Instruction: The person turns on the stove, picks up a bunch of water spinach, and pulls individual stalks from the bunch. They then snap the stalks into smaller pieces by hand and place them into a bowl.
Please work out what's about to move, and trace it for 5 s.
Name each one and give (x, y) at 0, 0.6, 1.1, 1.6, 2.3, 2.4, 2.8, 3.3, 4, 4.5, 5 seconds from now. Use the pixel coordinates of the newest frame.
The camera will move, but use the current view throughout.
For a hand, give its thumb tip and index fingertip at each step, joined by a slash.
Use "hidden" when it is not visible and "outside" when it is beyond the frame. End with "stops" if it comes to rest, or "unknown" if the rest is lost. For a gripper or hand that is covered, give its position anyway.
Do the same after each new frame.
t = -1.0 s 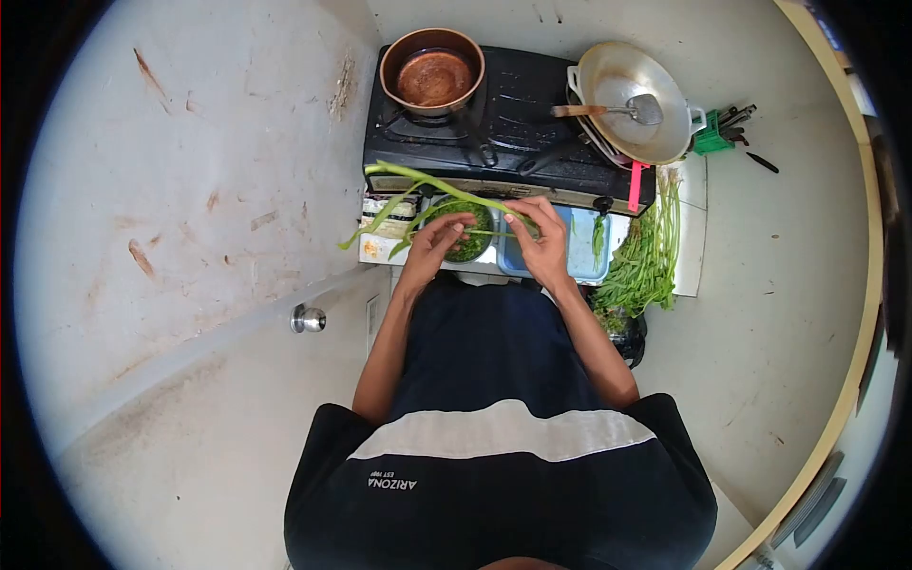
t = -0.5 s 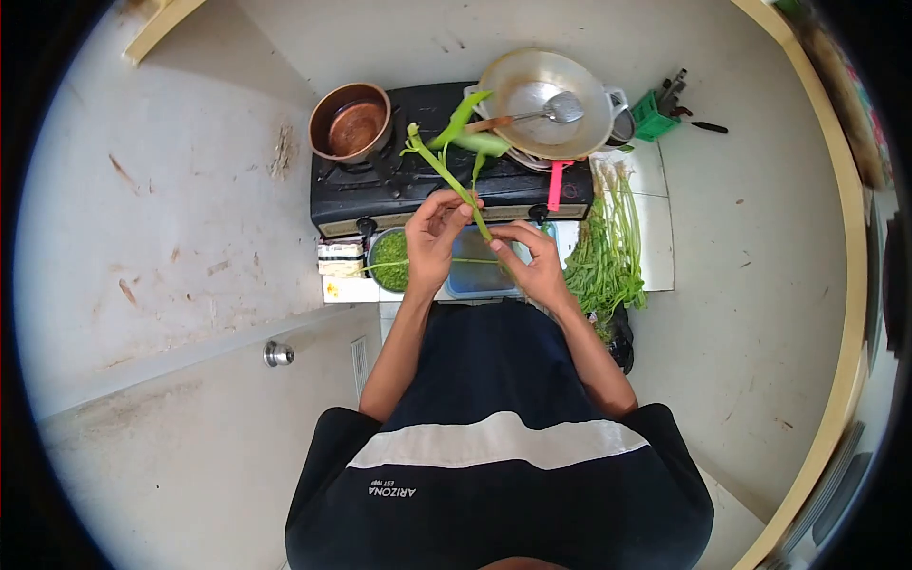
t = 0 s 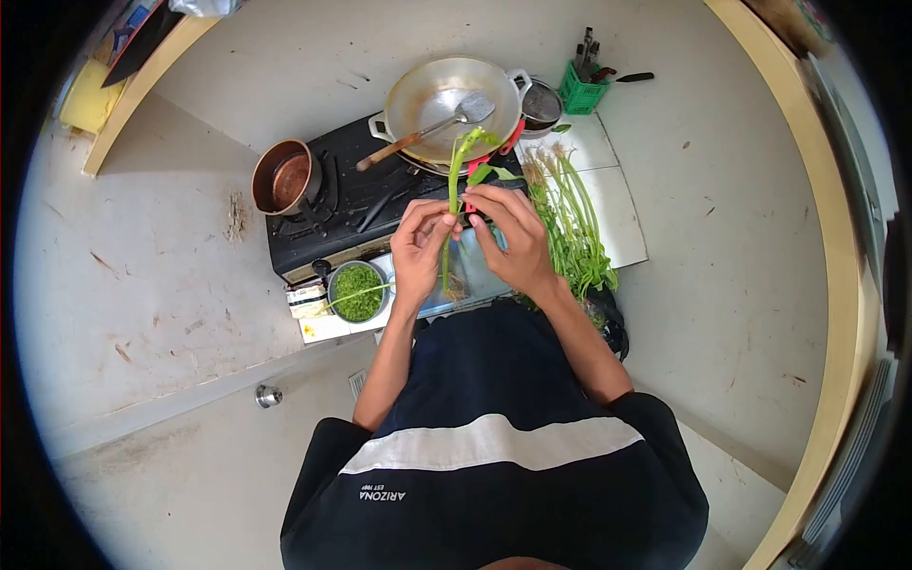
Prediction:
thick water spinach stalk: (453, 199) (497, 190) (468, 203) (428, 223) (441, 215) (447, 213) (488, 212) (492, 224) (496, 231) (470, 231) (438, 237)
left hand: (453, 215)/(455, 205) (490, 207)/(485, 198) (461, 218)/(459, 207) (423, 233)/(425, 223) (434, 225)/(440, 218) (439, 223)/(448, 217) (472, 224)/(483, 222) (487, 232)/(494, 228) (489, 240)/(494, 241) (461, 240)/(468, 242) (433, 241)/(444, 243)
right hand: (481, 216)/(474, 197) (505, 212)/(503, 205) (507, 214)/(508, 210) (502, 255)/(497, 249) (514, 264)/(509, 258) (524, 245)/(519, 238) (524, 208)/(526, 198) (503, 231)/(505, 223) (502, 237)/(506, 231) (515, 232)/(512, 231) (511, 261)/(510, 254)

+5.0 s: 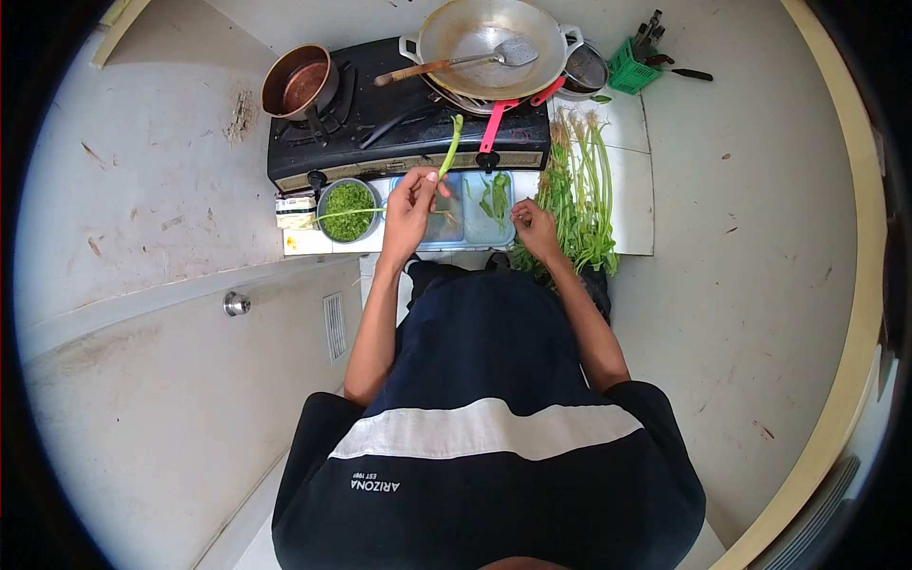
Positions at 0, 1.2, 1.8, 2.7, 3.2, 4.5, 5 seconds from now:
thick water spinach stalk: (443, 168) (375, 210) (364, 210) (343, 209) (359, 219) (393, 213) (394, 213)
thin water spinach stalk: (373, 209) hidden hidden (320, 217) hidden hidden hidden
left hand: (437, 171)/(448, 176) (337, 210)/(338, 207) (323, 214)/(332, 214) (385, 209)/(386, 190) (419, 208)/(419, 208) (361, 239)/(352, 244) (359, 246)/(348, 239)
right hand: (514, 214)/(516, 207) (444, 212)/(441, 204) (433, 213)/(432, 206) (421, 208)/(421, 200) (434, 203)/(432, 195) (440, 184)/(444, 173) (448, 199)/(454, 172)

